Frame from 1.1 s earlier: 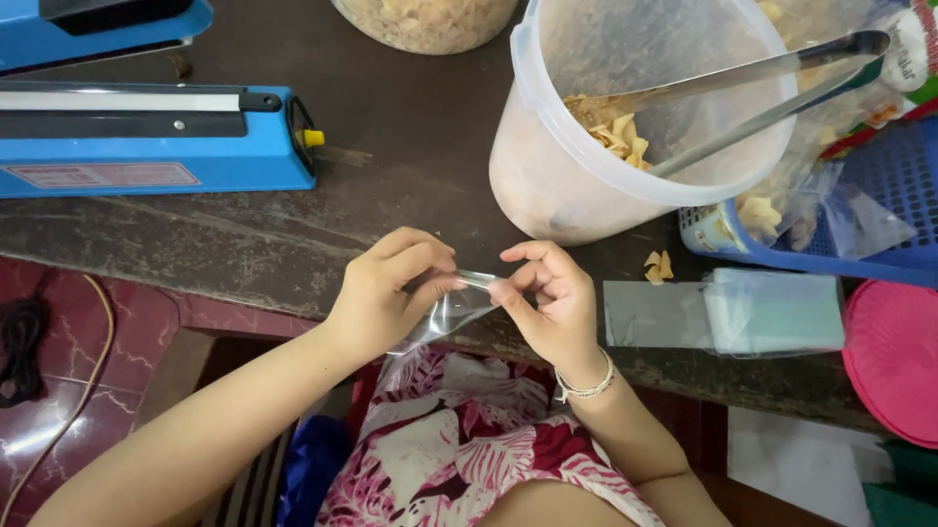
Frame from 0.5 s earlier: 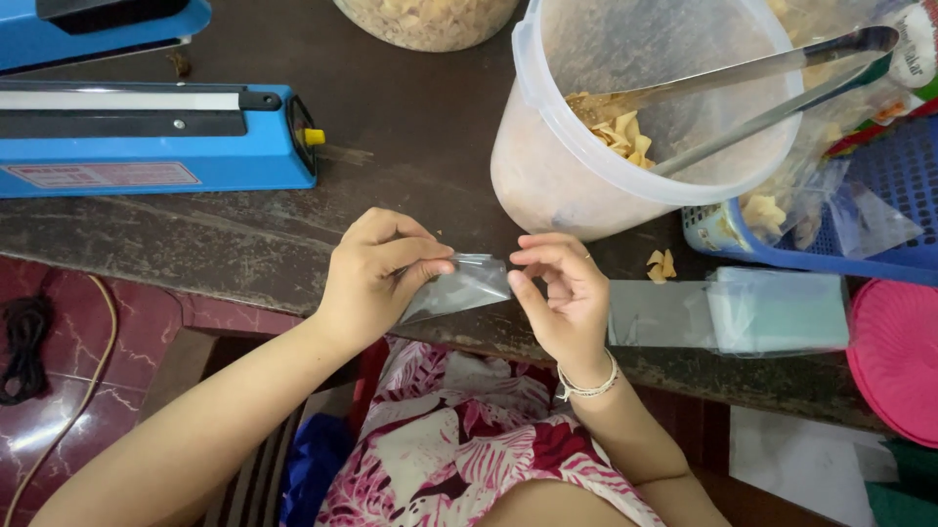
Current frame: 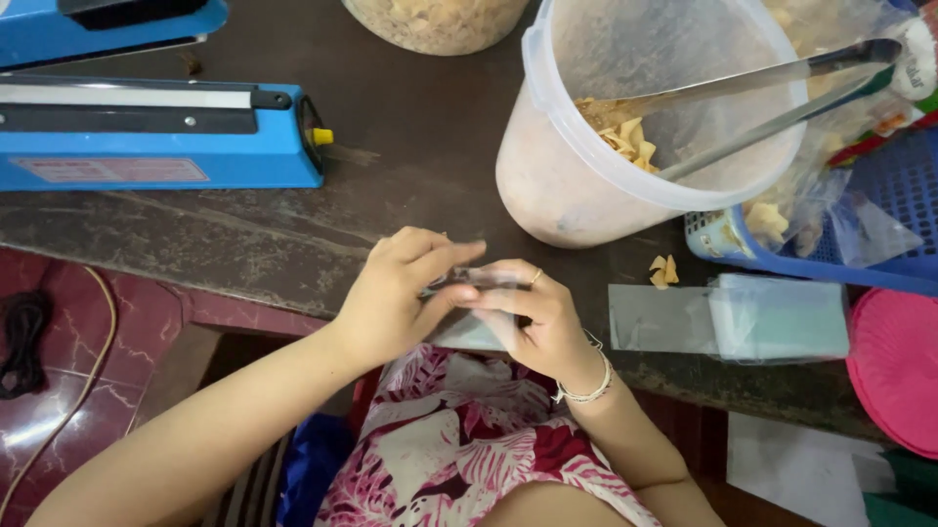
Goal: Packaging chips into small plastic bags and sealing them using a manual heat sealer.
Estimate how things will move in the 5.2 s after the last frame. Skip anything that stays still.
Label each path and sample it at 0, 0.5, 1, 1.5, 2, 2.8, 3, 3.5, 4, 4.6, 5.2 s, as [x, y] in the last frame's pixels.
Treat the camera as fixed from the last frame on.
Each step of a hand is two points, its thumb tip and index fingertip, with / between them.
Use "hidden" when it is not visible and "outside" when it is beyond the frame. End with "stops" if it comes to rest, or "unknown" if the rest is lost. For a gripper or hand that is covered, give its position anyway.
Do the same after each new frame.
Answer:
small clear plastic bag: [475, 309] [470, 309] [466, 278] stops
metal tongs: [747, 108] [747, 108] [747, 108] [747, 108] [690, 128] [692, 95] [695, 108] [670, 115] [693, 105] [707, 84] [726, 95]
left hand: [476, 289]/[475, 255] [482, 295]/[478, 283] [459, 267]/[456, 256] [457, 266]/[457, 255] [449, 261]/[450, 248] stops
right hand: [472, 301]/[463, 298] [476, 302]/[463, 307] [539, 316]/[542, 276] [741, 173]/[725, 21] [724, 172]/[692, 70] [741, 103]/[732, 49] [737, 122]/[697, 56] [686, 139]/[642, 75] [722, 122]/[685, 69] [738, 95]/[723, 43] [765, 107]/[743, 62]

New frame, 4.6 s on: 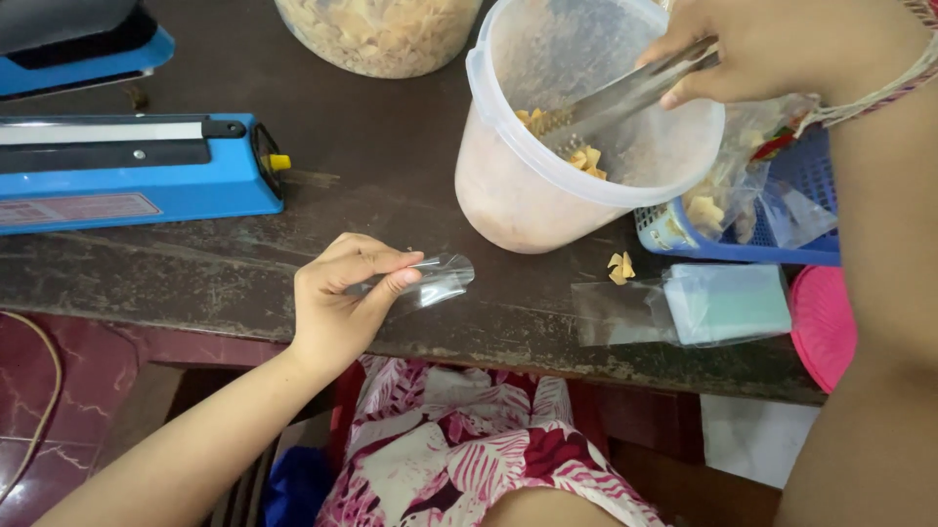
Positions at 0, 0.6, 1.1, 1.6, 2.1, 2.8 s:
small clear plastic bag: [429, 283] [430, 284] [430, 283] [396, 253] [382, 247] [376, 239]
metal tongs: [633, 95] [651, 104] [654, 109] outside [603, 75] [524, 97]
small clump of yellow chips: hidden hidden hidden [563, 55] [439, 192] [409, 216]
left hand: [419, 276]/[415, 261] [420, 276]/[416, 261] [418, 277]/[417, 261] [377, 239]/[371, 218] [361, 233]/[359, 217] [361, 231]/[355, 217]
right hand: [664, 103]/[647, 58] [689, 112]/[666, 74] [683, 112]/[670, 77] [805, 3]/outside [681, 70]/[637, 17] [601, 73]/[560, 32]

